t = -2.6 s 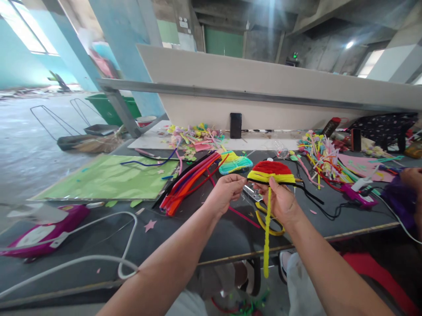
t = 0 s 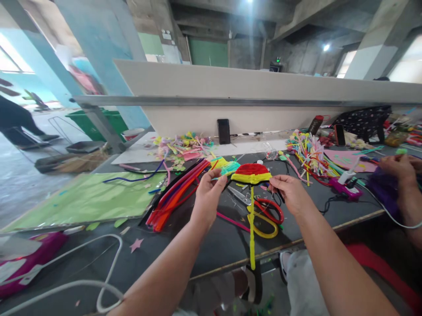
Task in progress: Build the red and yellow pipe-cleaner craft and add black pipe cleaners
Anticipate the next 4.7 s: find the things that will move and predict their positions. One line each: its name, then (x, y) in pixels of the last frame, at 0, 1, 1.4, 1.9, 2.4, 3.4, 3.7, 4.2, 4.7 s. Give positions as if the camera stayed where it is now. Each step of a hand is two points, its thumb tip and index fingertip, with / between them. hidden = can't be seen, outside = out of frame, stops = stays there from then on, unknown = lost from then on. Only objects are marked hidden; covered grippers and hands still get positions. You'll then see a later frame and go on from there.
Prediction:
red and yellow pipe-cleaner craft: (252, 175) (239, 191) (235, 195) (229, 200) (227, 191) (226, 191) (227, 191) (226, 190) (229, 195)
black pipe cleaner: (251, 183) (239, 201) (230, 209) (233, 207) (233, 197) (232, 197) (233, 198) (232, 197) (232, 203)
right hand: (268, 180)/(269, 185) (261, 196)/(260, 197) (250, 204)/(251, 207) (259, 189)/(259, 185) (261, 187)/(257, 184) (256, 190)/(256, 190) (257, 187)/(256, 188) (253, 185)/(256, 195) (253, 190)/(254, 179)

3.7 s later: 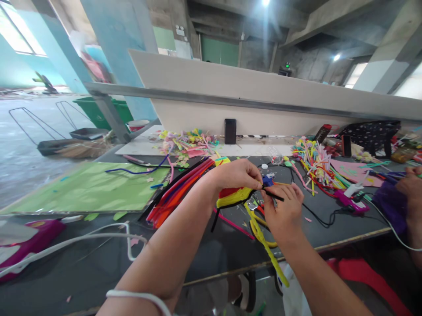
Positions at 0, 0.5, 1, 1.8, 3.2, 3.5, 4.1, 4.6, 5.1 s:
red and yellow pipe-cleaner craft: (235, 195) (234, 194) (236, 199) (274, 175) (281, 196) (283, 196) (296, 191) stops
black pipe cleaner: (240, 203) (239, 201) (239, 208) (272, 186) (278, 200) (278, 199) (288, 191) (280, 196) (279, 194)
left hand: (260, 188)/(261, 190) (260, 191)/(262, 193) (261, 198)/(265, 186) (260, 186)/(255, 187) (270, 192)/(267, 193) (270, 189)/(271, 190) (281, 190)/(279, 190) (283, 192)/(280, 194) (272, 191)/(281, 186)
right hand: (265, 193)/(264, 194) (262, 191)/(265, 202) (262, 196)/(262, 184) (290, 183)/(289, 176) (276, 198)/(271, 190) (278, 196)/(273, 190) (290, 191)/(286, 183) (288, 192)/(283, 184) (288, 193)/(283, 186)

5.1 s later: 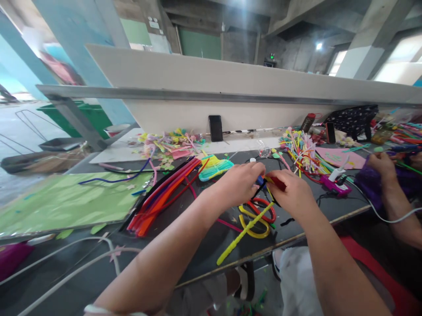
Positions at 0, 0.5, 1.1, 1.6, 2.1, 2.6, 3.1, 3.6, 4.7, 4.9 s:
red and yellow pipe-cleaner craft: (276, 183) (276, 183) (273, 185) (280, 184) (266, 159) (271, 163) (268, 167) (265, 168) (257, 167) (257, 167)
black pipe cleaner: (262, 186) (264, 184) (266, 192) (276, 201) (263, 169) (268, 175) (266, 178) (264, 180) (257, 177) (257, 178)
left hand: (255, 184)/(263, 178) (264, 181)/(265, 181) (264, 179)/(261, 182) (265, 178)/(267, 180) (250, 156)/(248, 162) (251, 163)/(248, 167) (247, 167)/(245, 172) (251, 170)/(243, 176) (245, 171)/(237, 176) (245, 171)/(237, 176)
right hand: (270, 184)/(266, 178) (271, 184)/(267, 177) (268, 187)/(264, 179) (272, 186)/(273, 165) (282, 168)/(273, 164) (279, 169)/(277, 166) (275, 171)/(274, 168) (272, 173)/(269, 169) (276, 170)/(278, 178) (275, 170)/(275, 178)

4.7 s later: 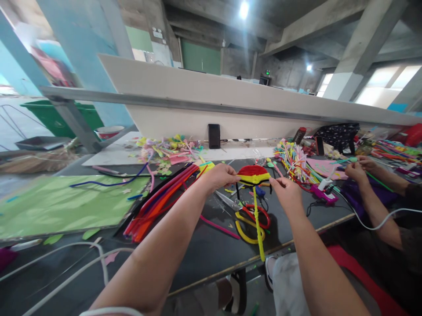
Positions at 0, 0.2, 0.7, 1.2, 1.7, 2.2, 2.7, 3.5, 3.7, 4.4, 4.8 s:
red and yellow pipe-cleaner craft: (255, 175) (254, 175) (259, 176) (261, 178) (260, 180) (260, 183) (261, 188) (251, 190) (250, 191) (254, 193) (256, 204)
black pipe cleaner: (255, 184) (254, 186) (259, 186) (260, 189) (259, 191) (258, 193) (261, 198) (251, 200) (250, 201) (252, 205) (255, 210)
left hand: (244, 179)/(236, 183) (243, 179)/(236, 183) (249, 181)/(241, 185) (247, 171)/(244, 179) (248, 181)/(241, 187) (247, 183)/(240, 188) (245, 181)/(242, 187) (236, 194)/(235, 198) (236, 195)/(234, 199) (244, 197)/(239, 203) (243, 198)/(244, 202)
right hand: (272, 178)/(273, 186) (271, 179)/(271, 186) (276, 175)/(269, 181) (273, 178)/(269, 187) (268, 185)/(264, 181) (278, 177)/(271, 171) (268, 181)/(264, 180) (257, 183)/(253, 182) (256, 183)/(253, 183) (252, 189)/(247, 179) (249, 196)/(247, 198)

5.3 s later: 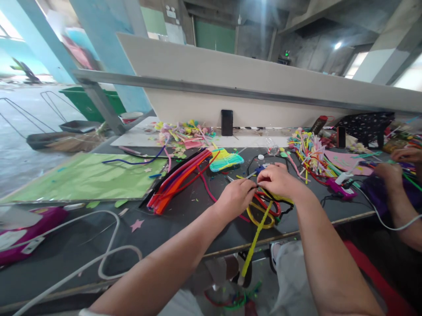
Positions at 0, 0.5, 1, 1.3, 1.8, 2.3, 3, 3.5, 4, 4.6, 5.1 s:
red and yellow pipe-cleaner craft: (270, 193) (267, 195) (267, 195) (267, 195) (258, 173) (255, 174) (252, 186) stops
black pipe cleaner: (268, 197) (266, 198) (267, 200) (265, 199) (258, 183) (255, 183) (251, 194) stops
black pipe cleaner: hidden hidden hidden hidden hidden hidden hidden hidden hidden (186, 158) (255, 173)
left hand: (257, 192)/(260, 191) (256, 188)/(251, 192) (257, 190)/(257, 193) (257, 190)/(253, 193) (245, 178)/(240, 180) (243, 178)/(238, 182) (198, 162)/(200, 161) (187, 157)/(191, 157) unknown
right hand: (261, 182)/(259, 186) (258, 183)/(256, 188) (259, 183)/(255, 187) (256, 183)/(254, 187) (278, 171)/(273, 175) (270, 181)/(273, 188) (269, 184)/(272, 192) (271, 180)/(271, 187) (271, 180)/(271, 186) (269, 182)/(271, 190) (262, 184)/(262, 185)

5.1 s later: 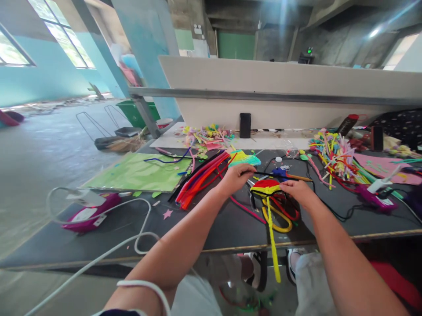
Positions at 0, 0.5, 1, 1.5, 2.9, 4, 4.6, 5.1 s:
red and yellow pipe-cleaner craft: (266, 187) (274, 182) (285, 177) (275, 180) (271, 183) (271, 182) (272, 177) (270, 181)
black pipe cleaner: (266, 195) (274, 192) (283, 188) (274, 192) (269, 191) (270, 190) (270, 185) (268, 189)
black pipe cleaner: (272, 175) (265, 168) (260, 178) (276, 195) (286, 184) (288, 184) (289, 188) (281, 185)
left hand: (253, 174)/(258, 174) (245, 171)/(246, 171) (244, 174)/(245, 176) (255, 189)/(257, 190) (263, 197)/(260, 196) (259, 202)/(260, 201) (266, 195)/(264, 194) (264, 186)/(266, 184)
right hand: (280, 186)/(279, 188) (291, 183)/(289, 183) (304, 180)/(301, 177) (293, 182)/(292, 180) (281, 186)/(282, 191) (286, 182)/(284, 188) (282, 187)/(280, 189) (280, 191)/(275, 190)

